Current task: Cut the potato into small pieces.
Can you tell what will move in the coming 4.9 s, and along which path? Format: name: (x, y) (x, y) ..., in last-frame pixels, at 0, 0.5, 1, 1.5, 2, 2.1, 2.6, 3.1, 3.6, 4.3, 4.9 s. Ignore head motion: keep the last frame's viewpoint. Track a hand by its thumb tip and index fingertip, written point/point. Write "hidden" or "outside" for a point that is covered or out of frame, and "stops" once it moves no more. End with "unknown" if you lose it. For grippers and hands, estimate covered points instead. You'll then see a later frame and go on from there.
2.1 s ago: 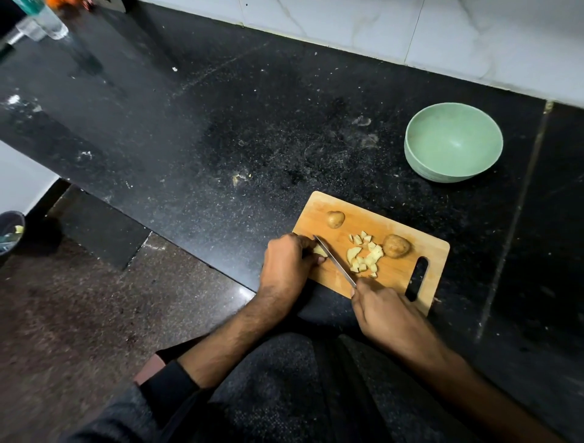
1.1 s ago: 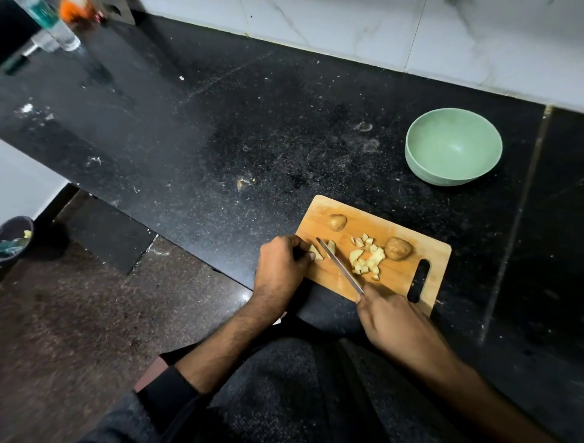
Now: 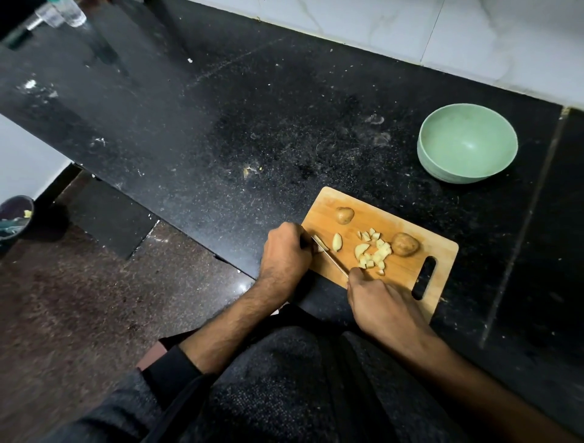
small kitchen knife: (335, 259) (356, 282) (354, 271) (354, 264) (354, 276) (360, 283) (339, 272) (340, 263) (338, 263) (333, 261) (358, 259)
left hand: (310, 244)/(309, 244) (302, 242)/(305, 242) (329, 247)/(317, 233) (318, 251)/(318, 239) (319, 249)/(316, 246) (321, 248)/(317, 245) (303, 239)/(304, 229) (313, 247)/(306, 236) (313, 246)/(313, 243) (308, 247)/(309, 248) (310, 250)/(327, 242)
right hand: (354, 279)/(354, 282) (371, 303)/(377, 311) (365, 295)/(366, 299) (365, 290)/(365, 287) (368, 299)/(375, 306) (375, 305)/(385, 312) (355, 293)/(359, 300) (354, 286)/(359, 295) (352, 286)/(356, 293) (347, 280)/(353, 288) (371, 286)/(373, 301)

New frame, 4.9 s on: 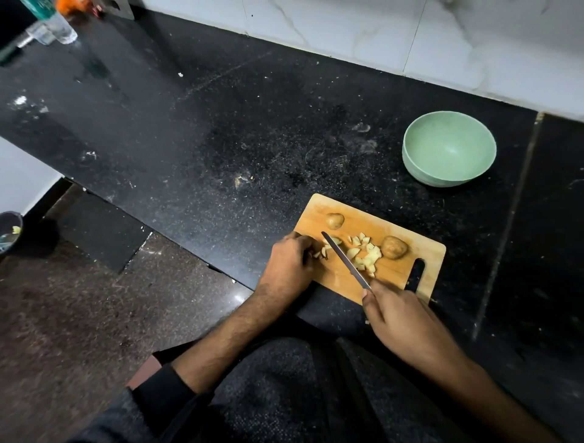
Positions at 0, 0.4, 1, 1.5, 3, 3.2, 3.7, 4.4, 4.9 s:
small kitchen knife: (349, 263) (364, 259) (359, 257) (338, 262) (338, 263) (336, 264) (335, 260) (328, 258) (348, 284)
cut potato chunk: (317, 253) (341, 259) hidden hidden hidden hidden hidden hidden hidden
pale potato slice: (335, 241) (335, 241) (335, 238) (314, 243) (318, 241) (317, 242) (318, 245) stops
left hand: (303, 256)/(319, 248) (333, 258)/(345, 250) (327, 241)/(329, 234) (309, 243)/(305, 249) (324, 249)/(316, 240) (316, 249)/(315, 243) (316, 250)/(315, 247) (317, 251)/(315, 249) (311, 249)/(310, 247)
right hand: (362, 290)/(365, 304) (377, 283)/(378, 293) (371, 277)/(373, 287) (350, 283)/(352, 290) (348, 286)/(348, 286) (346, 288)/(347, 286) (346, 285)/(346, 282) (344, 291)/(344, 287) (364, 312)/(363, 308)

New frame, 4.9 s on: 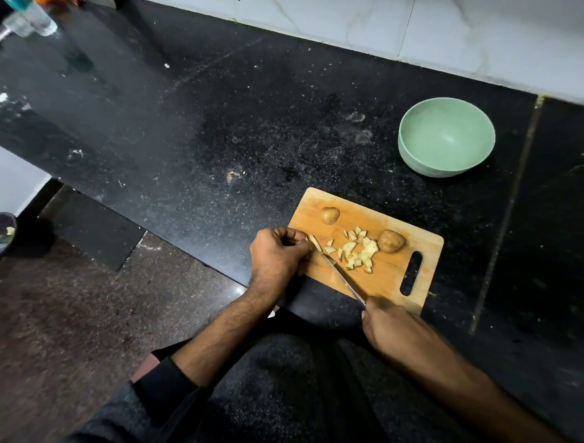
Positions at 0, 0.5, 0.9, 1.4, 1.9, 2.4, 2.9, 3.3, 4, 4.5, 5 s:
small kitchen knife: (345, 279) (344, 269) (346, 264) (342, 266) (337, 269) (341, 276) (332, 269) (330, 272) (337, 267) (330, 263) (343, 278)
pale potato slice: (314, 243) (314, 240) (316, 239) (315, 246) (315, 243) (314, 247) (307, 250) (306, 249) (298, 240) (306, 243) (308, 245)
left hand: (306, 245)/(305, 243) (315, 243)/(309, 241) (319, 237)/(309, 240) (316, 252)/(319, 245) (309, 247)/(311, 242) (307, 244)/(301, 248) (303, 249)/(301, 248) (299, 251)/(305, 246) (299, 247)/(295, 239) (303, 243)/(299, 240) (301, 245)/(304, 238)
right hand: (361, 307)/(360, 303) (354, 292)/(356, 298) (358, 289)/(357, 294) (353, 288)/(356, 287) (348, 291)/(352, 294) (358, 298)/(363, 300) (348, 295)/(348, 297) (348, 298)/(352, 296) (351, 290)/(357, 298) (346, 287)/(347, 290) (359, 302)/(362, 303)

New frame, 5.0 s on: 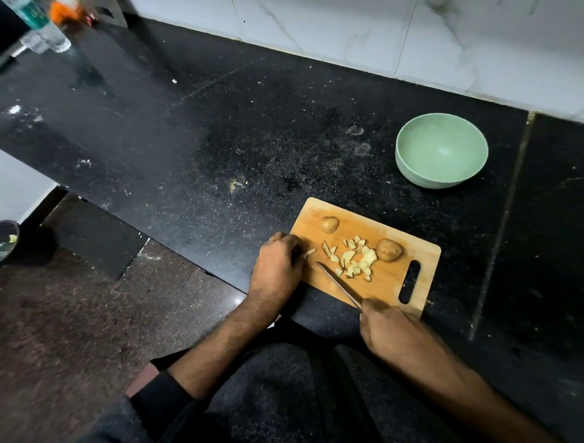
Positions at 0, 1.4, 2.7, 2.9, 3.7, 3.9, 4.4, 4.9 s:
small kitchen knife: (342, 286) (349, 258) (334, 265) (334, 270) (326, 264) (325, 264) (319, 260) (341, 287)
small potato half: (329, 224) (312, 238) (309, 246) (312, 256) (308, 250) stops
left hand: (301, 254)/(304, 246) (315, 239)/(304, 234) (310, 259)/(312, 247) (319, 270)/(312, 252) (315, 258)/(307, 241) (311, 256)/(306, 243) (308, 259)/(306, 251) (304, 258)/(304, 250)
right hand: (358, 310)/(361, 311) (361, 278)/(361, 281) (340, 283)/(342, 285) (342, 287)/(345, 289) (335, 288)/(334, 284) (333, 288)/(334, 285) (337, 293)/(336, 287) (357, 313)/(357, 310)

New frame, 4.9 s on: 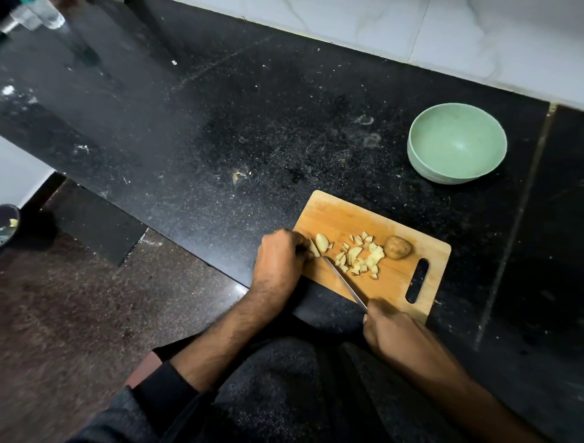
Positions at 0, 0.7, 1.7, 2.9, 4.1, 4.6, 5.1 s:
small kitchen knife: (347, 285) (326, 262) (340, 277) (343, 276) (337, 275) (345, 288) (361, 273)
small potato half: (311, 248) (310, 252) (304, 246) (313, 250) (311, 255) (312, 253) (336, 259)
left hand: (309, 254)/(309, 245) (311, 254)/(308, 248) (302, 246)/(301, 242) (314, 254)/(310, 248) (306, 257)/(304, 256) (304, 256)/(305, 251) (327, 264)/(333, 253)
right hand: (363, 312)/(362, 308) (342, 289)/(342, 285) (355, 306)/(356, 306) (355, 300)/(356, 296) (355, 302)/(355, 300) (365, 313)/(365, 313) (377, 303)/(382, 316)

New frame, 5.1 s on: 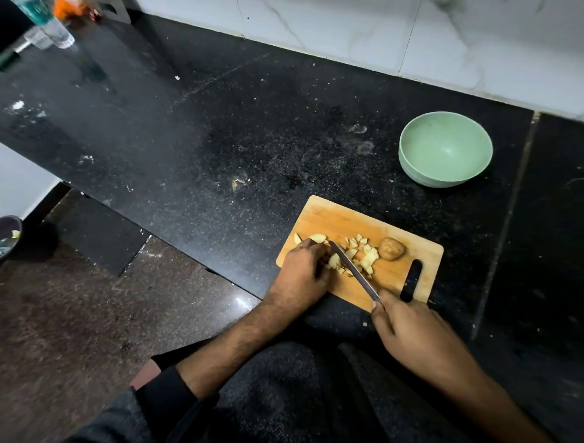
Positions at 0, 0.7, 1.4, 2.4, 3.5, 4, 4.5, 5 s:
small kitchen knife: (356, 273) (349, 268) (331, 264) (332, 264) (328, 270) (330, 278) (337, 281) (333, 276)
pale potato slice: (318, 237) (318, 242) (311, 249) (314, 249) (310, 252) (310, 253) (314, 248) (314, 249)
left hand: (324, 266)/(330, 255) (316, 246)/(310, 238) (310, 247)/(308, 246) (313, 255)/(310, 247) (308, 255)/(312, 252) (308, 255)/(310, 248) (312, 245)/(307, 244) (303, 252)/(302, 256)
right hand: (371, 302)/(377, 315) (361, 289)/(364, 296) (350, 288)/(350, 285) (344, 287)/(344, 287) (333, 301)/(337, 297) (336, 304)/(342, 312) (347, 310)/(347, 312) (346, 300)/(344, 298)

